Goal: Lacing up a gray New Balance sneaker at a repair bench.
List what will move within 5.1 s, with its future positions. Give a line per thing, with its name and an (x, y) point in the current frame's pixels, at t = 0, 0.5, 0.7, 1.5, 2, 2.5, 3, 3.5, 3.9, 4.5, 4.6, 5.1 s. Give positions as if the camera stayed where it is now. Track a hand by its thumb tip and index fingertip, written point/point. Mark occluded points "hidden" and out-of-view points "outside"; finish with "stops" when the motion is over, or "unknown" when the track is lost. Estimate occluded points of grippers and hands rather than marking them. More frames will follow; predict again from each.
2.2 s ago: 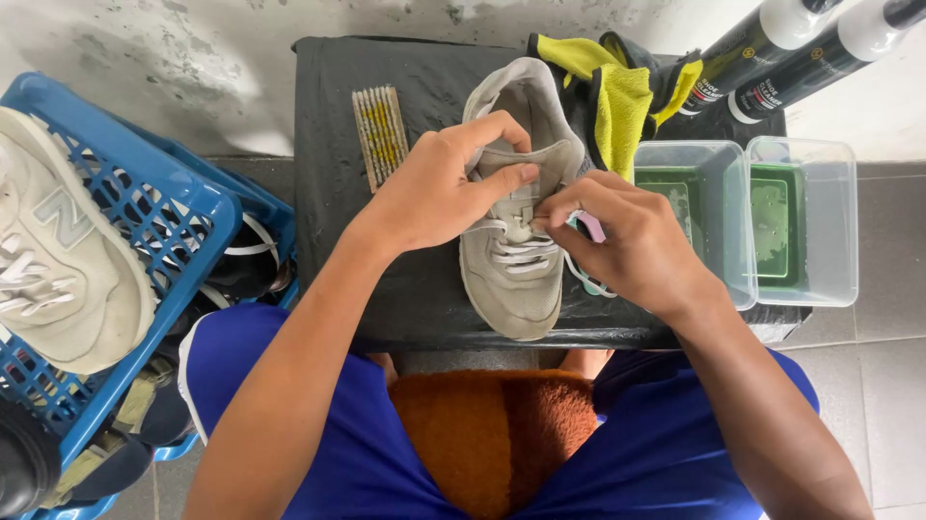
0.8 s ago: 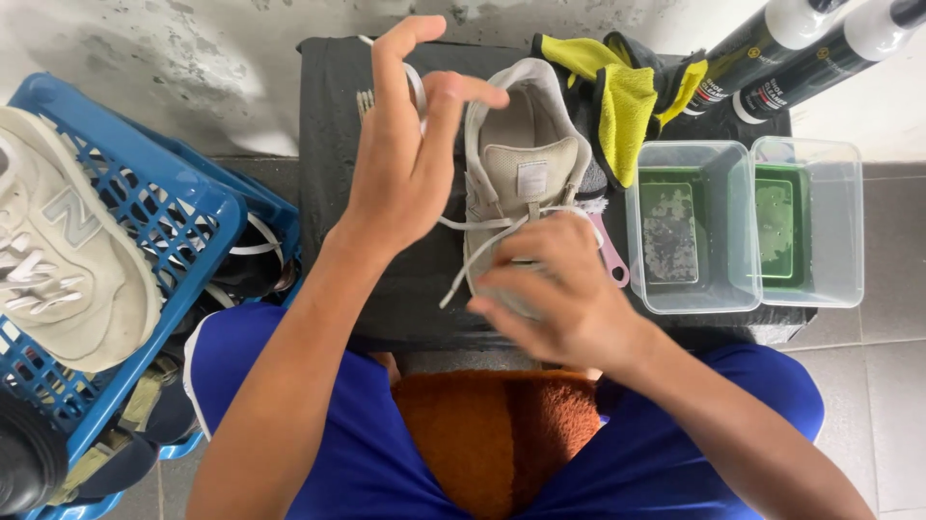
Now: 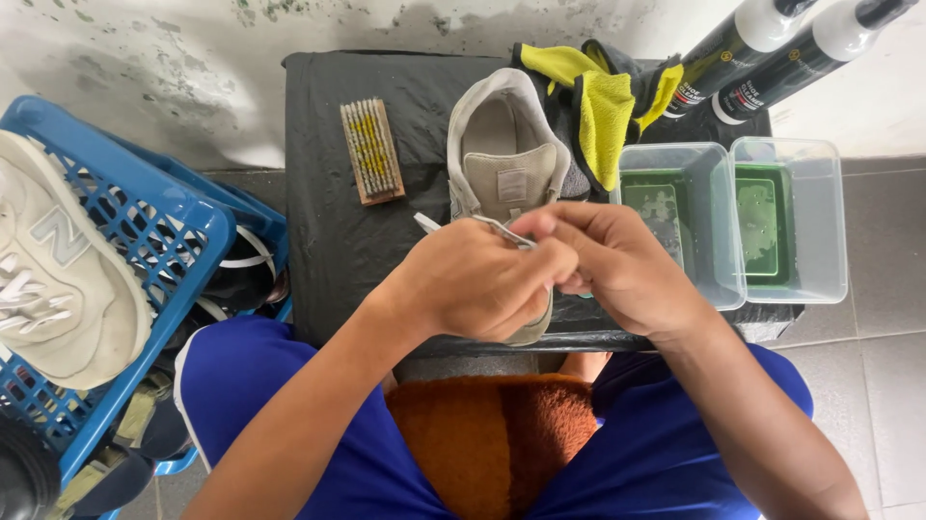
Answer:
white shoelace: (503, 233) (538, 222) (524, 232) stops
left hand: (537, 268)/(551, 273) (560, 241)/(540, 200) (527, 201)/(532, 189) (500, 200)/(494, 190) (497, 206)/(500, 207) (484, 222)/(480, 213) (487, 212)/(486, 213) (500, 208)/(504, 200) (497, 206)/(495, 174) (496, 200)/(495, 200) (495, 206)/(496, 200) (509, 209)/(495, 193)
right hand: (542, 222)/(513, 236) (556, 202)/(543, 199) (569, 188)/(559, 189) (525, 181)/(521, 156) (537, 175)/(535, 167) (535, 174)/(535, 163) (536, 180)/(532, 162) (536, 176)/(532, 159) (541, 180)/(553, 139) (548, 205)/(549, 201) (545, 209)/(545, 207) (534, 206)/(537, 198)

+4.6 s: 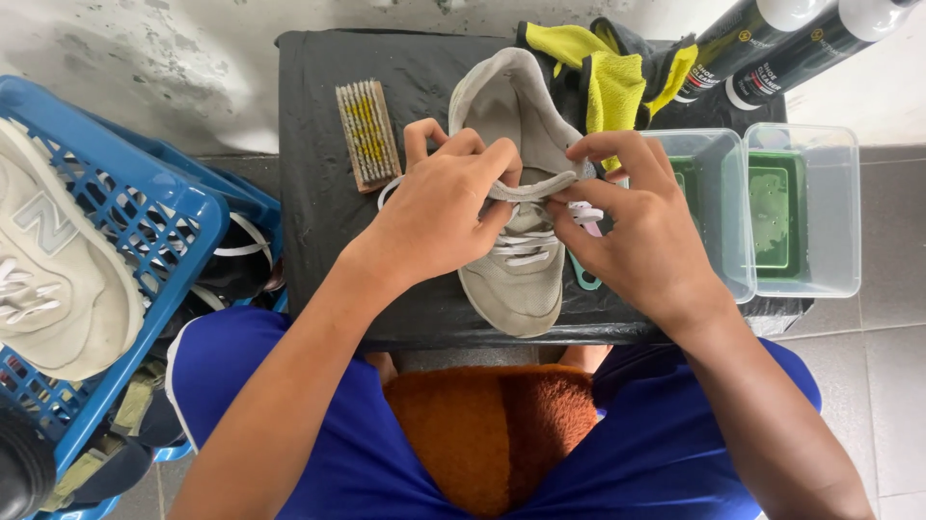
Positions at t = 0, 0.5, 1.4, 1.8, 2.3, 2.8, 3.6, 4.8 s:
white shoelace: (525, 235) (526, 232) (540, 216) (542, 216) (527, 215) (526, 217) (520, 212) (528, 207)
left hand: (501, 198)/(502, 192) (516, 201)/(501, 184) (519, 215)/(498, 216) (489, 197)/(489, 233) (494, 215)/(479, 218) (510, 232)/(465, 219) (416, 231)/(373, 236) (415, 222)/(352, 207)
right hand: (554, 202)/(553, 200) (543, 199)/(545, 190) (560, 194)/(579, 191) (563, 190)/(579, 193) (607, 160)/(617, 171) (561, 193)/(571, 169) (658, 130)/(660, 116) (703, 96)/(730, 152)

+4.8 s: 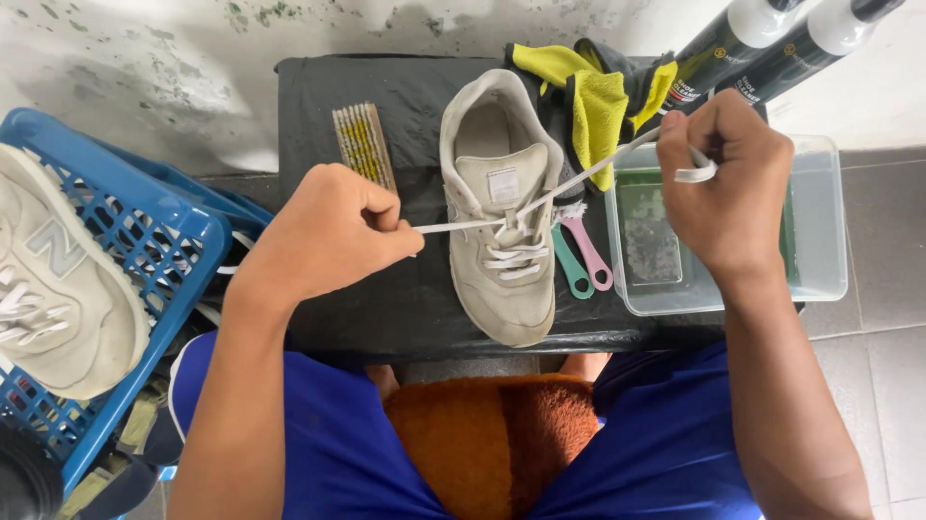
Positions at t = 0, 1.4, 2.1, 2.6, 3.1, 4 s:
left hand: (406, 241)/(344, 230) (469, 252)/(481, 244) (475, 254)/(457, 267) (482, 252)/(468, 236) (501, 215)/(478, 223) (498, 245)/(482, 244)
right hand: (675, 113)/(702, 165) (549, 203)/(550, 193) (574, 180)/(569, 199) (512, 270)/(530, 301) (520, 239)/(521, 230) (545, 216)/(530, 208)

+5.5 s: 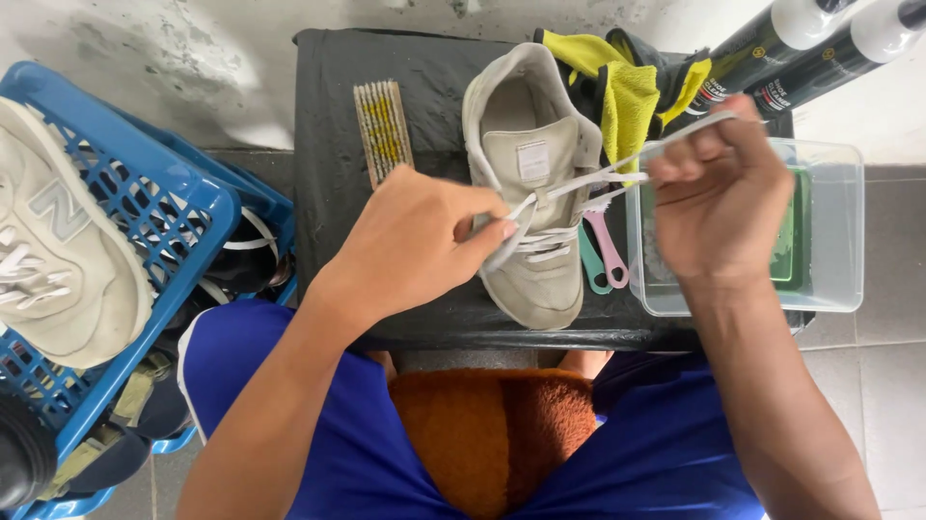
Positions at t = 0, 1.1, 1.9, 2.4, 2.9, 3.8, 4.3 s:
white shoelace: (540, 208) (566, 227) (505, 230) (506, 250) (512, 244) (519, 221) (519, 221)
left hand: (507, 226)/(492, 248) (537, 205)/(517, 182) (469, 130)/(499, 139) (494, 199)/(538, 151) (527, 199)/(538, 183) (503, 207)/(518, 206) (502, 211)/(513, 205)
right hand: (712, 122)/(730, 144) (651, 221)/(648, 210) (491, 353)/(483, 348) (483, 269)/(513, 258) (512, 237)/(526, 249) (521, 222)/(530, 221) (532, 223)/(523, 223)

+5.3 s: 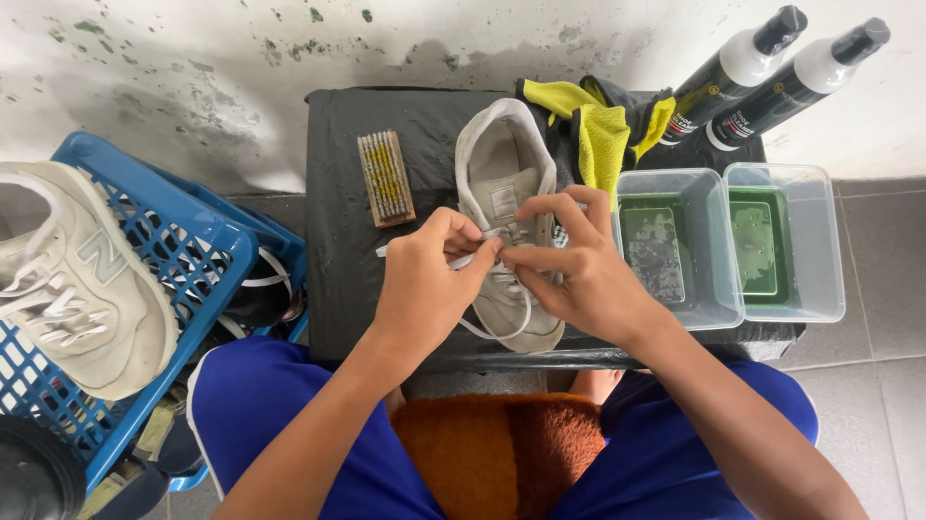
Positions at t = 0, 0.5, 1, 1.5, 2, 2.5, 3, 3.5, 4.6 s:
white shoelace: (501, 260) (502, 260) (499, 262) (504, 259) (512, 246) (507, 239) (498, 249) (502, 249) (515, 244)
left hand: (494, 244)/(475, 243) (494, 243)/(479, 240) (493, 245)/(479, 240) (496, 248)/(473, 232) (482, 254)/(460, 225) (482, 250)/(450, 232) (484, 262)/(455, 223) (472, 256)/(495, 216) (502, 272)/(483, 246)
right hand: (516, 261)/(502, 261) (506, 240)/(503, 245) (504, 246)/(506, 235) (502, 235)/(523, 252) (637, 143)/(620, 160) (688, 134)/(673, 159) (507, 243)/(501, 221) (517, 225)/(507, 225) (533, 196)/(541, 191)

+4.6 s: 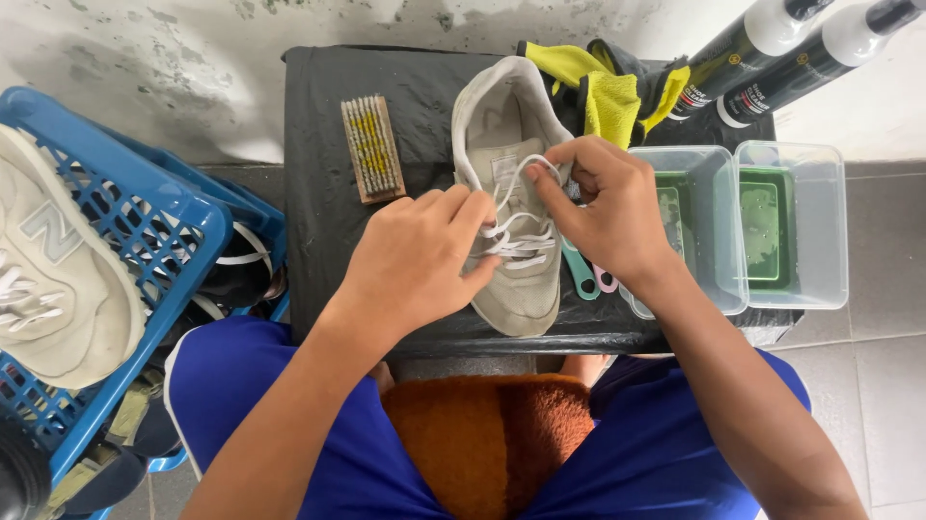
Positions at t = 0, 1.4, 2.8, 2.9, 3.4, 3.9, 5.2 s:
white shoelace: (514, 224) (546, 220) (540, 233) (540, 234) (536, 238) (541, 233) (548, 231)
left hand: (500, 253)/(479, 225) (539, 201)/(548, 197) (539, 202)/(552, 201) (542, 203)/(551, 202) (538, 199)/(531, 204) (532, 199)/(533, 192) (551, 203)/(551, 191)
right hand: (535, 170)/(544, 166) (571, 191)/(570, 191) (575, 210)/(569, 206) (572, 211)/(564, 203) (556, 224)/(538, 176) (561, 224)/(544, 192) (589, 197)/(567, 205)

